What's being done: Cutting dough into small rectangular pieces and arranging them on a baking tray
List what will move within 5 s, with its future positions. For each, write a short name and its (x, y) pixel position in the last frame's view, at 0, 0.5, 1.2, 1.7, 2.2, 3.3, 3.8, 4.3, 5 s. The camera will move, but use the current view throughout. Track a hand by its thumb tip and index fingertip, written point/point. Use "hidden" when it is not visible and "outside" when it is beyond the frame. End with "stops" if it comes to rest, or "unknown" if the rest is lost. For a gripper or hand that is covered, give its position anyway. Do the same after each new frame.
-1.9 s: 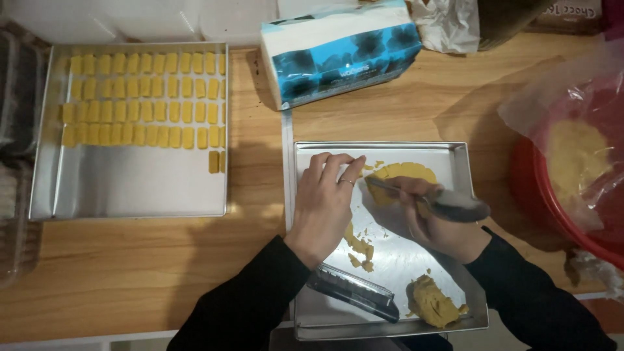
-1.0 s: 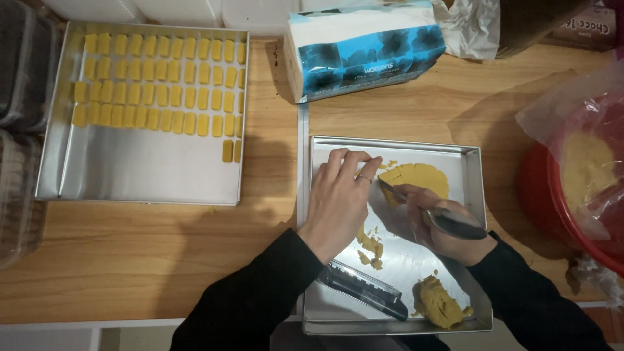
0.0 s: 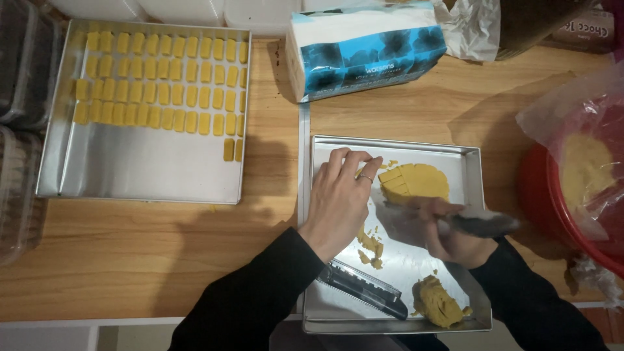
metal spoon: (451, 218) (436, 210) (441, 212) (434, 214) (472, 176) (498, 168) (464, 192) (454, 194) (495, 179)
left hand: (353, 187)/(377, 161) (354, 185)/(377, 162) (354, 186)/(377, 166) (354, 185)/(377, 164) (363, 187)/(382, 174) (370, 216)/(365, 207) (367, 193)/(364, 187) (368, 183)/(367, 180) (376, 182)/(359, 184)
right hand: (414, 213)/(408, 201) (414, 200)/(415, 189) (421, 206)/(416, 209) (423, 204)/(411, 210) (452, 180)/(441, 178) (476, 169)/(465, 164) (429, 183)/(424, 178) (425, 188)/(420, 179) (469, 177)/(455, 177)

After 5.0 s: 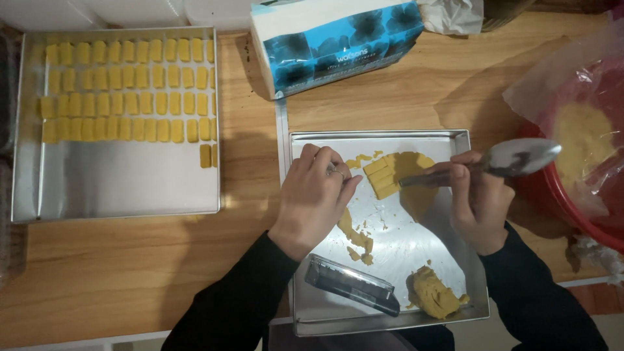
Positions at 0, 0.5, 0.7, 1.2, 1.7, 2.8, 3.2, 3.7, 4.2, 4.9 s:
metal spoon: (482, 167) (474, 171) (473, 171) (469, 173) (462, 177) (465, 167) (466, 163) (467, 163) (465, 159) (461, 158)
right hand: (455, 167)/(441, 167) (455, 168)/(449, 163) (454, 168)/(449, 162) (452, 169)/(445, 166) (436, 173)/(429, 169) (444, 168)/(441, 165) (446, 163)/(442, 161) (441, 164)/(437, 161) stops

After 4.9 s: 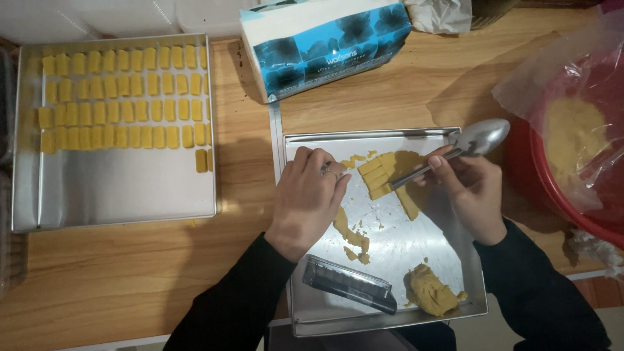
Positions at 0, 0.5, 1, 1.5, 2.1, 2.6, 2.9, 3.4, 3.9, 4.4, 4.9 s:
metal spoon: (451, 154) (453, 155) (450, 157) (442, 162) (431, 162) (436, 154) (430, 159) (427, 155) (425, 155) (414, 154) (407, 159)
small rectangular dough piece: (380, 192) (380, 193) (379, 194) (375, 195) (369, 195) (366, 176) (364, 183) (364, 175) (365, 170) (362, 170) (353, 174)
left hand: (348, 177)/(337, 175) (349, 178)/(338, 174) (349, 177)/(338, 173) (349, 177)/(339, 175) (361, 178)/(344, 171) (370, 205)/(365, 169) (365, 197)/(362, 172) (364, 189)/(361, 170) (364, 182)/(362, 163) (361, 187)/(347, 184) (363, 186)/(365, 169)
right hand: (431, 158)/(424, 158) (430, 157)/(422, 158) (428, 160)/(421, 161) (417, 170)/(413, 166) (436, 155)/(413, 163) (453, 146)/(422, 155) (450, 152)/(419, 160) (476, 137)/(422, 137) (457, 157)/(421, 129) (452, 141)/(440, 139) (446, 146)/(436, 145)

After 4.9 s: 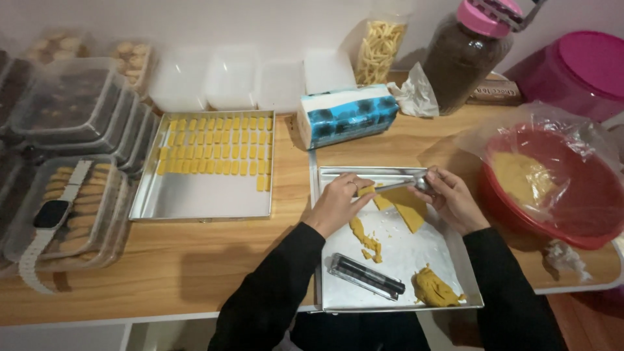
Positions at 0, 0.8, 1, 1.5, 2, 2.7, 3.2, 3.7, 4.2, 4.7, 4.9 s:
metal spoon: (404, 184) (400, 184) (402, 183) (409, 173) (408, 176) (410, 174) (411, 176) (410, 177) (402, 191) stops
small rectangular dough piece: (366, 191) (364, 191) (366, 190) (377, 189) (378, 196) (380, 198) (380, 197) (380, 201) (382, 220) stops
left hand: (373, 195)/(374, 183) (375, 196)/(375, 182) (375, 196)/(378, 180) (374, 204)/(379, 175) (375, 204)/(380, 177) (377, 200)/(385, 180) (378, 202)/(388, 173) (378, 207)/(386, 179) (378, 226)/(390, 207) (379, 225)/(388, 204) (379, 221)/(387, 200)
right hand: (428, 173)/(422, 174) (426, 173)/(420, 171) (427, 172)/(421, 170) (429, 156)/(423, 157) (426, 159)/(418, 154) (426, 159)/(416, 158) (428, 159)/(422, 160) (426, 159)/(420, 161) (415, 168)/(407, 170) stops

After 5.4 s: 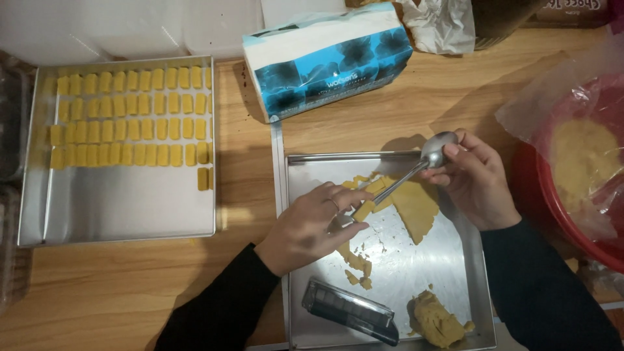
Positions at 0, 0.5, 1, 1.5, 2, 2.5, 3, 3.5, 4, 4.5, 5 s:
metal spoon: (418, 168) (422, 162) (429, 157) (418, 174) (414, 181) (423, 164) (416, 163) (409, 166) (409, 168) stops
small rectangular dough piece: (364, 211) (363, 198) (368, 192) (370, 224) (371, 232) (371, 207) (361, 198) (346, 200) stops
left hand: (364, 228)/(369, 196) (359, 213)/(362, 186) (357, 214)/(362, 182) (360, 232)/(366, 220) (358, 246)/(365, 223) (359, 232)/(363, 207) (356, 215)/(357, 185) (356, 209)/(356, 185) (357, 210)/(351, 189) (355, 208)/(354, 185) (354, 206)/(360, 186)
right hand: (447, 149)/(442, 149) (454, 144)/(458, 148) (465, 138)/(460, 142) (450, 147)/(445, 145) (445, 152)/(435, 151) (455, 142)/(454, 147) (455, 144)/(453, 145) (445, 155)/(445, 152) (446, 156)/(444, 153) (445, 155)/(445, 154) (442, 159)/(430, 156)

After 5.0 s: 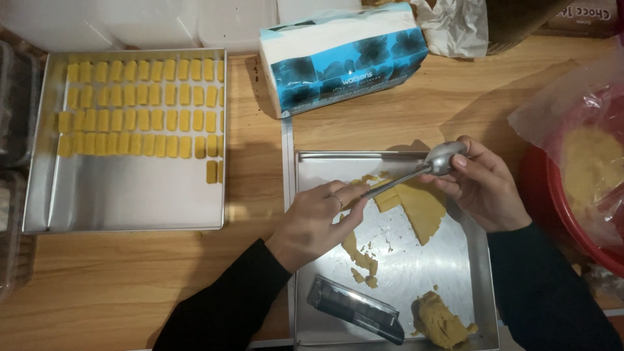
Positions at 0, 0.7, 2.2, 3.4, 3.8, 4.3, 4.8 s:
small rectangular dough piece: (354, 198) (355, 198) (354, 182) (350, 188) stops
left hand: (365, 203)/(371, 184) (363, 203)/(368, 179) (351, 208)/(359, 157) (357, 216)/(361, 166) (351, 200)/(360, 165) (355, 204)/(364, 169) (356, 196)/(364, 179)
right hand: (453, 160)/(442, 157) (463, 150)/(462, 150) (469, 148)/(466, 150) stops

